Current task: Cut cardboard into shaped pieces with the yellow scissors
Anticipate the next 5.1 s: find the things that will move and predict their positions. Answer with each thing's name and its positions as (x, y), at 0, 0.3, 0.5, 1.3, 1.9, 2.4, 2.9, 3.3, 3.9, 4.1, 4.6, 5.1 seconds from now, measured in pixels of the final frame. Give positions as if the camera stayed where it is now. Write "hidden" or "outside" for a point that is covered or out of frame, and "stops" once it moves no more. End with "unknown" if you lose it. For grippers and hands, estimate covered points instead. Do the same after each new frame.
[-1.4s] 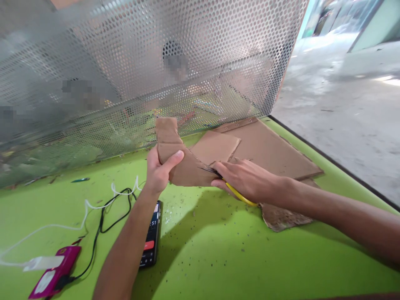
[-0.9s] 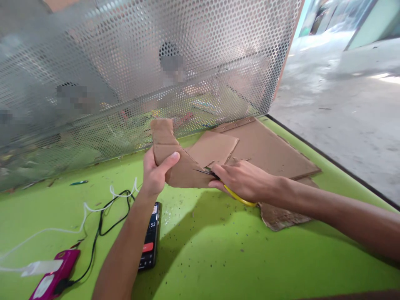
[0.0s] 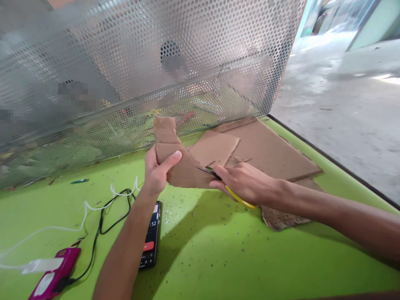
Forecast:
yellow-handled scissors: (225, 185) (225, 183) (225, 183) (225, 184) (227, 183) (227, 183) (227, 183) (230, 178) (227, 181) stops

